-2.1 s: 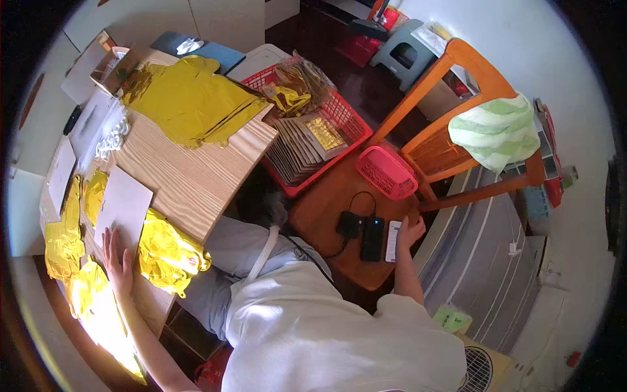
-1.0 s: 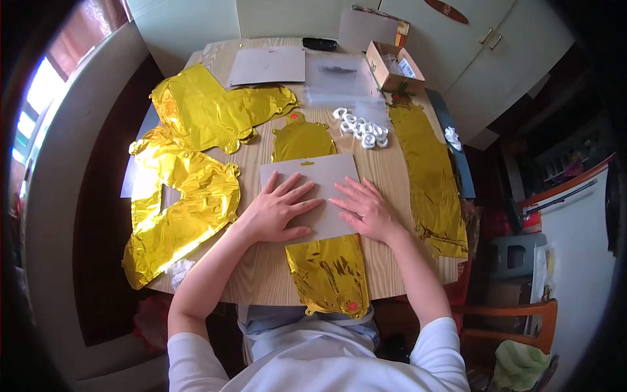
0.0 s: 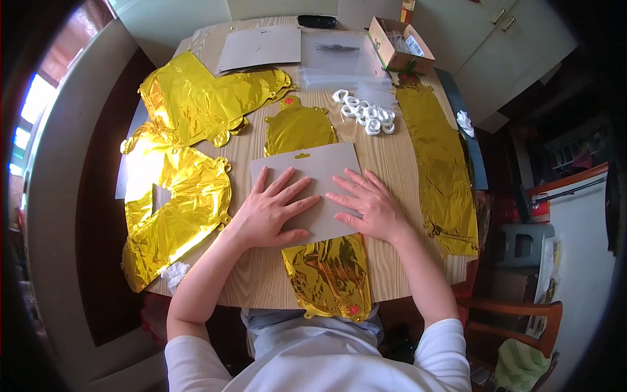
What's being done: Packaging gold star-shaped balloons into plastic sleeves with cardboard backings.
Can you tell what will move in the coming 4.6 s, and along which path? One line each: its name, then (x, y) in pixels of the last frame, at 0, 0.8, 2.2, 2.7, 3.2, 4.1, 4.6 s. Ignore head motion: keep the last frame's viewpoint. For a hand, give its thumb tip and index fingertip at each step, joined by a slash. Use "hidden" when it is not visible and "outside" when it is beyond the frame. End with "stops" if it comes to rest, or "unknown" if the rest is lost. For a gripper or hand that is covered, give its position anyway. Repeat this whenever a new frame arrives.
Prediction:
gold foil balloon: (321, 251) (321, 251) (320, 254) (314, 274) (317, 277) (318, 230) (316, 228)
printed cardboard backing card: (309, 194) (309, 194) (313, 197) (314, 219) stops
right hand: (337, 217)/(329, 195) (334, 226)/(330, 194) (353, 268)/(343, 262) (349, 293)/(340, 285) (352, 283)/(344, 275) (346, 257)/(343, 236) (342, 255)/(342, 238)

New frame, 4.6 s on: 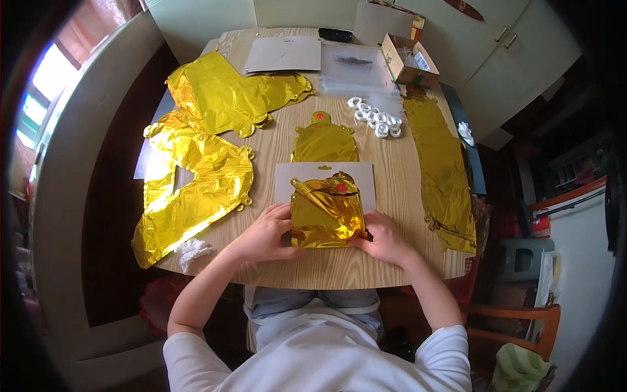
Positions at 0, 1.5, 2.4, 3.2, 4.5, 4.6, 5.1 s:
gold foil balloon: (326, 216) (324, 212) (325, 206) stops
left hand: (294, 247)/(305, 226) (354, 292)/(347, 242) unknown
right hand: (349, 243)/(350, 227) (343, 221)/(349, 207) (353, 238)/(361, 188) (353, 190)/(357, 158) (347, 217)/(359, 184) (347, 218)/(357, 187) (350, 228)/(359, 217)

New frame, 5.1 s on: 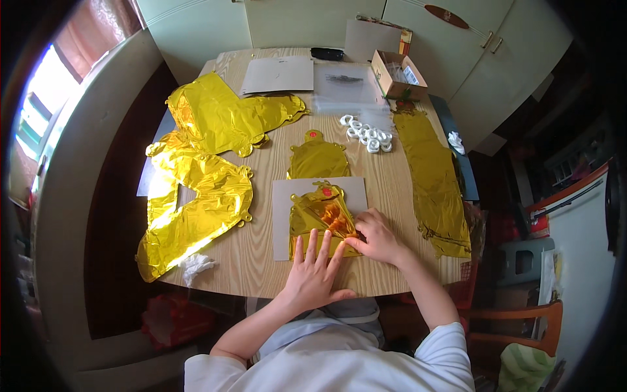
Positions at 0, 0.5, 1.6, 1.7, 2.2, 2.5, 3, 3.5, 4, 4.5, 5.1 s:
gold foil balloon: (320, 218) (320, 222) (318, 215) (319, 213) (322, 213) (322, 213) (322, 213) (322, 213) (322, 213) (322, 213) (312, 174)
printed cardboard backing card: (320, 217) (320, 217) (320, 217) (320, 217) (322, 214) (340, 180) (351, 202) (330, 260) (331, 253) (326, 239) (324, 236)
left hand: (353, 290)/(342, 241) (302, 252)/(282, 219) unknown
right hand: (347, 241)/(355, 230) (346, 238)/(351, 224) (344, 227)/(343, 201) (343, 218)/(342, 189) (349, 178)/(350, 167) (372, 142)/(371, 135) (416, 219)/(411, 216) (368, 293)/(362, 286) (349, 210)/(344, 200) (341, 194)/(337, 192) (330, 167)/(337, 146)

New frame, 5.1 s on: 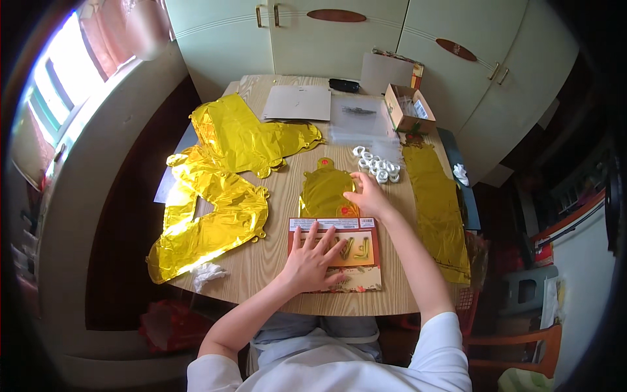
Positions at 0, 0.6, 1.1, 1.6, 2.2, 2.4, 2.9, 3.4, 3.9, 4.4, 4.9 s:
gold foil balloon: (327, 199) (331, 197) (331, 236) (331, 240) (328, 254) (325, 269) (323, 279) (333, 279) (336, 276) (335, 278) (328, 277)
left hand: (343, 275)/(344, 239) (346, 276)/(348, 238) (346, 277)/(345, 243) (342, 278)/(343, 245) (341, 294)/(343, 263) (340, 309)/(342, 278) (292, 285)/(292, 265) (339, 292)/(336, 250) (338, 294)/(337, 254) (334, 296)/(330, 252) (309, 273)/(300, 236)
right hand: (344, 194)/(352, 174) (347, 199)/(344, 197) (361, 239)/(353, 234) (354, 248)/(350, 240) (353, 263)/(349, 257) (353, 276)/(348, 272) (352, 283)/(346, 281) (349, 288)/(347, 285) (357, 291)/(351, 280) (346, 280)/(355, 254) (340, 300)/(360, 250)

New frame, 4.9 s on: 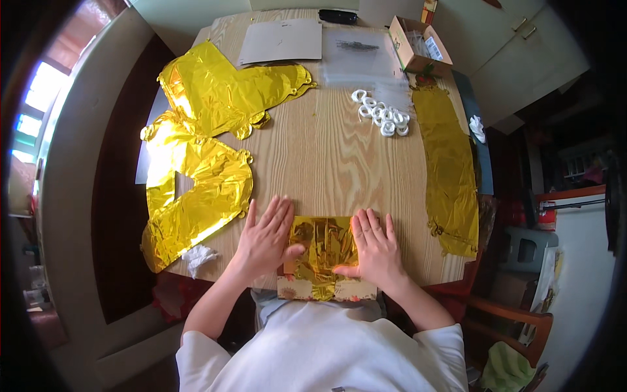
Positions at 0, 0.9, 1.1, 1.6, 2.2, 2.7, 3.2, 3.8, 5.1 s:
left hand: (302, 246)/(289, 204) (339, 243)/(355, 217) (341, 243)/(354, 217) unknown
right hand: (337, 270)/(358, 216) (328, 282)/(339, 246) (329, 270)/(337, 244) (341, 256)/(344, 256) (326, 264)/(333, 256) (331, 265)/(330, 258) (329, 300)/(331, 274) (332, 301)/(333, 280) (344, 256)/(351, 222)

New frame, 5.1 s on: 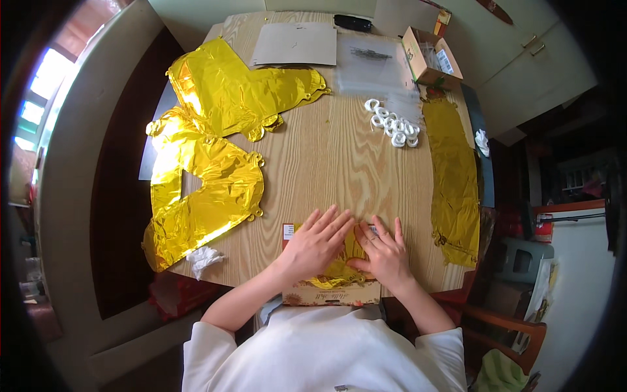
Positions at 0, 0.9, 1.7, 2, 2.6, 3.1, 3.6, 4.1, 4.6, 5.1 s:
gold foil balloon: (338, 260) (331, 252) (333, 258) (330, 257) (326, 257) (306, 270) (322, 243) (337, 237) stops
printed cardboard backing card: (331, 266) (331, 266) (334, 268) (369, 299) (447, 242) (379, 228) (353, 229) (345, 232) stops
left hand: (340, 249)/(351, 219) (316, 253)/(302, 212) (349, 255)/(357, 220) (349, 255)/(358, 222) (344, 287)/(356, 249) (298, 294)/(313, 274) (298, 241)/(313, 239) (317, 233)/(324, 229) (331, 258)/(336, 212) (320, 272)/(335, 211)
right hand: (350, 262)/(358, 229) (348, 266)/(359, 225) (347, 309)/(345, 303) (390, 329)/(385, 327) (477, 276)/(482, 268) (418, 247)/(416, 235) (378, 255)/(381, 240) (352, 253)/(359, 208) (351, 261)/(360, 207) (356, 271)/(362, 206)

